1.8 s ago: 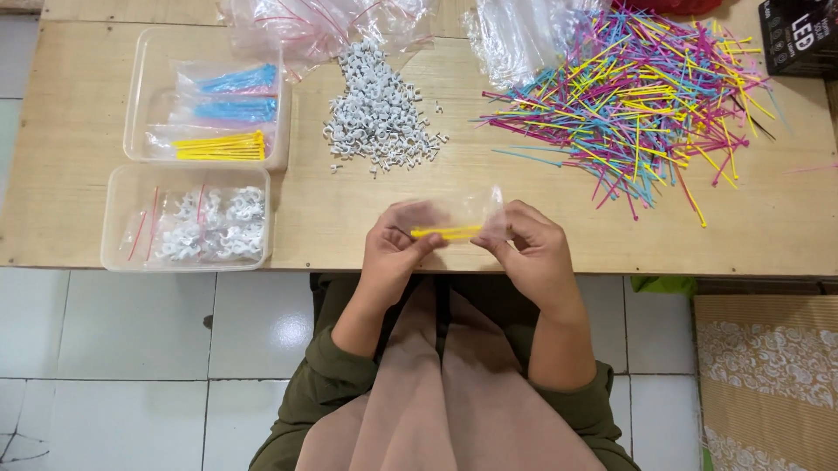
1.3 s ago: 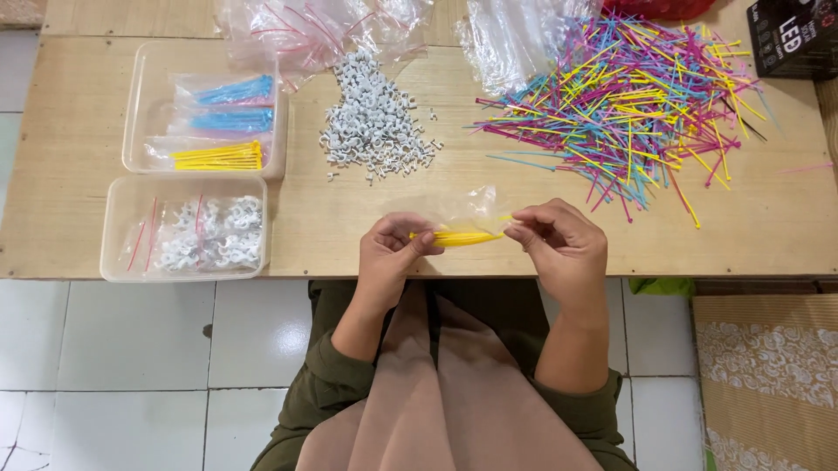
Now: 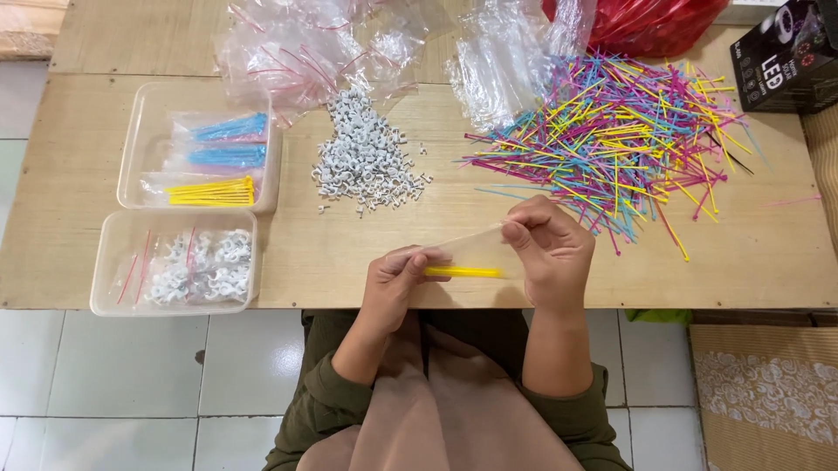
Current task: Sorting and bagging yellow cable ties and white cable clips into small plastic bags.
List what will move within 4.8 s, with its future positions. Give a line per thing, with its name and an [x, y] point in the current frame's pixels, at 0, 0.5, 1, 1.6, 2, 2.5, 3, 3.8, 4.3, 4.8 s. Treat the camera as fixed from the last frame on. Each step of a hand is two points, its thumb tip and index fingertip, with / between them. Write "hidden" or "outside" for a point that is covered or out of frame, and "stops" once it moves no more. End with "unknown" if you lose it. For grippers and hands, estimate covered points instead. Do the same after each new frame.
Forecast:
small clear bag of yellow cable ties: [463, 263] [465, 262] [453, 248] [481, 269] [467, 288] [460, 249] [419, 244] [439, 240] [435, 245] [417, 254]
left hand: [424, 252]/[442, 252] [427, 257]/[445, 255] [406, 248]/[428, 242] [427, 265]/[457, 245] [453, 304]/[459, 235] [432, 226]/[434, 195] [378, 198]/[424, 183] [439, 249]/[438, 193] [431, 253]/[436, 201] [415, 248]/[427, 213]
right hand: [505, 221]/[508, 225] [517, 207]/[514, 207] [491, 235]/[503, 242] [443, 284]/[451, 238] [457, 297]/[447, 297] [445, 277]/[442, 243] [450, 270]/[427, 244] [441, 270]/[451, 269] [435, 275]/[439, 270] [407, 283]/[415, 275]

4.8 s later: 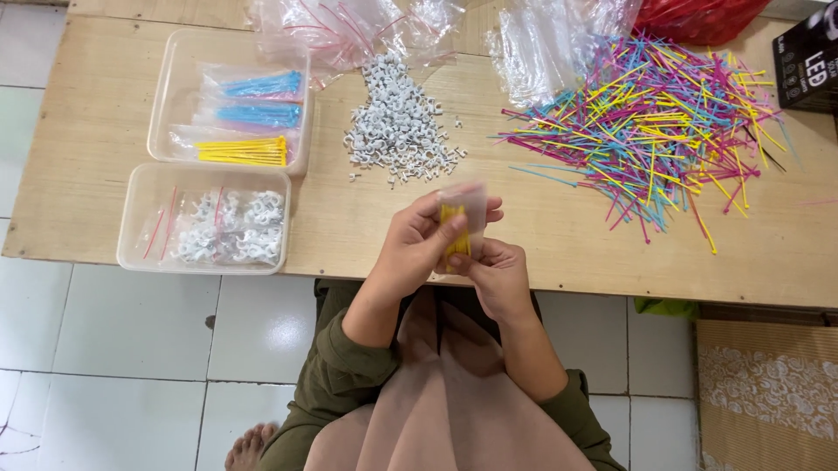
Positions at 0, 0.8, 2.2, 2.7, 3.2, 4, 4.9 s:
small clear bag of yellow cable ties: [457, 228] [206, 61] [251, 104] stops
left hand: [468, 218]/[480, 183] [139, 40]/[140, 31] [181, 113]/[165, 91] [418, 183]/[413, 155] [378, 67]/[371, 72] [400, 84]/[404, 77] [396, 110]/[395, 109]
right hand: [442, 257]/[450, 249] [278, 83]/[287, 85] [357, 49]/[347, 46] [450, 112]/[442, 97] [438, 85]/[428, 60] [418, 105]/[412, 87] [427, 114]/[417, 92]

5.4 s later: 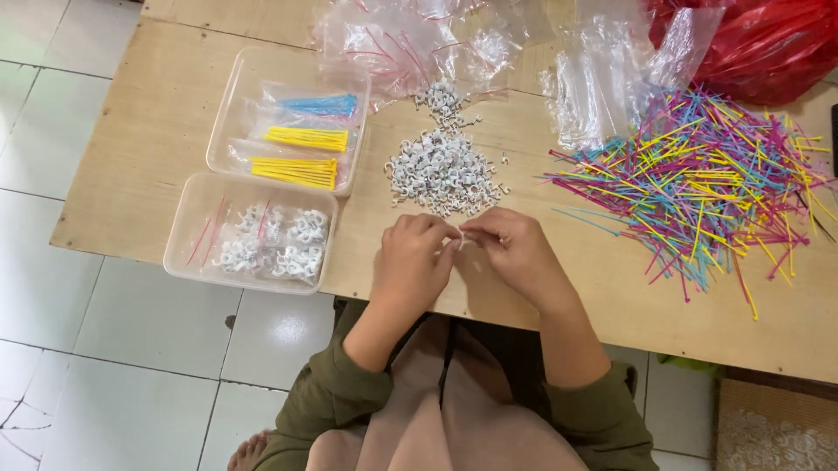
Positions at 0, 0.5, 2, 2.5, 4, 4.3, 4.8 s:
white cable clip: [463, 237] [480, 264] stops
left hand: [456, 245]/[456, 240] [453, 225]/[452, 214] [472, 225]/[471, 216] [472, 201]/[472, 192] [443, 214]/[449, 199] [443, 190]/[445, 178] [462, 230]/[462, 226]
right hand: [469, 231]/[458, 228] [483, 198]/[475, 186] [491, 203]/[490, 195] [491, 188]/[493, 185] [475, 206]/[472, 198] [461, 187]/[454, 178] [468, 224]/[468, 216]

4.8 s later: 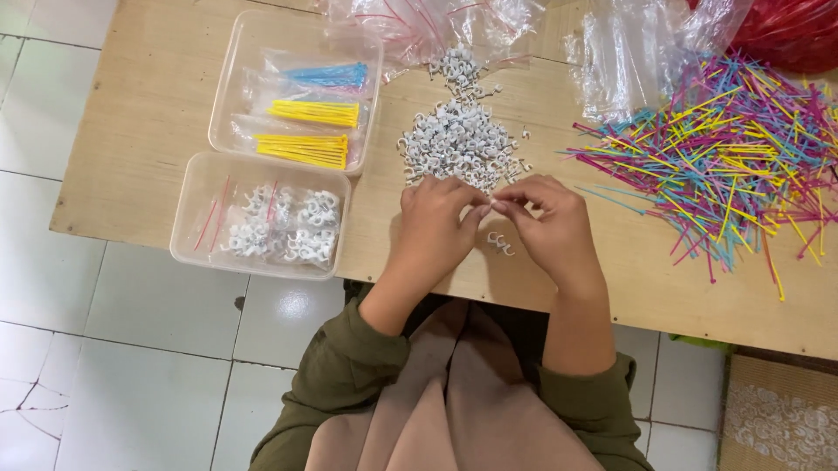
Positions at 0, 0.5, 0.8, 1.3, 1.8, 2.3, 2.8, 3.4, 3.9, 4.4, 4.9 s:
white cable clip: hidden hidden hidden hidden [492, 199] [500, 232] hidden hidden hidden hidden hidden
white cable clip: hidden hidden hidden hidden hidden hidden hidden [500, 181] [503, 239] hidden hidden
left hand: [485, 212]/[485, 207] [472, 203]/[474, 195] [468, 179]/[466, 169] [474, 171]/[474, 154] [488, 211]/[489, 202] [488, 245]/[492, 228] [480, 201]/[478, 188] [507, 189]/[510, 171] [502, 246]/[502, 240] [478, 185]/[479, 174] [482, 162]/[488, 144]
right hand: [492, 205]/[492, 196] [500, 200]/[497, 188] [479, 171]/[482, 161] [491, 151]/[491, 154] [501, 193]/[496, 178] [513, 233]/[503, 224] [492, 170]/[490, 162] [505, 177]/[500, 172] [505, 239]/[503, 237] [504, 168]/[502, 159] [499, 145]/[501, 146]

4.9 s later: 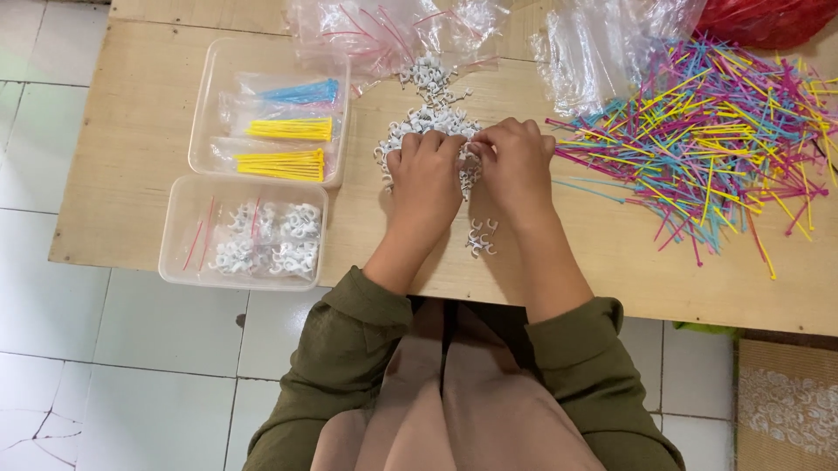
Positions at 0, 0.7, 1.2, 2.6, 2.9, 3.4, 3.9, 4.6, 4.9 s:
white cable clip: [470, 147] [487, 229] hidden hidden hidden hidden hidden hidden hidden
left hand: [457, 164]/[461, 145] [477, 237]/[480, 228] [464, 192]/[461, 180] [457, 224]/[460, 216] [449, 206]/[452, 197] [440, 177]/[442, 169] [462, 179]/[461, 171] [439, 223]/[438, 214] [416, 204]/[414, 190]
right hand: [474, 146]/[475, 147] [490, 225]/[490, 224] [484, 173]/[477, 168] [493, 223]/[489, 221] [489, 202]/[485, 199] [451, 177]/[449, 167] [474, 169]/[472, 169] [472, 217]/[467, 215] [446, 193]/[430, 184]

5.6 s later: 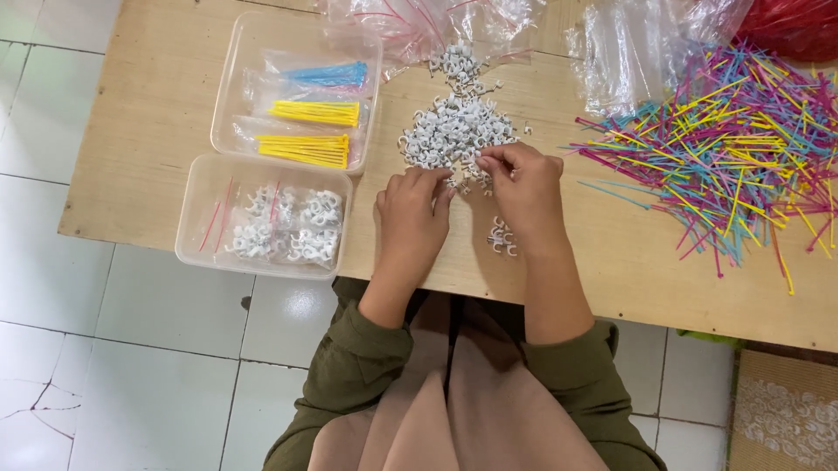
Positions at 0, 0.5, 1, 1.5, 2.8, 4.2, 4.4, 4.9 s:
white cable clip: hidden [492, 166] [501, 216] hidden hidden hidden hidden hidden
white cable clip: hidden hidden hidden hidden hidden [469, 184] [490, 224] [499, 223]
left hand: [451, 194]/[450, 178] [472, 195]/[473, 179] [501, 224]/[503, 210] [476, 221]/[493, 200] [498, 237]/[500, 225] [473, 206]/[462, 177] [487, 233]/[486, 217] [457, 225]/[464, 210]
right hand: [478, 158]/[480, 158] [495, 167]/[494, 161] [505, 212]/[500, 211] [516, 216]/[506, 209] [499, 227]/[503, 228] [467, 189]/[465, 171] [484, 230]/[492, 214] [488, 231]/[495, 215]

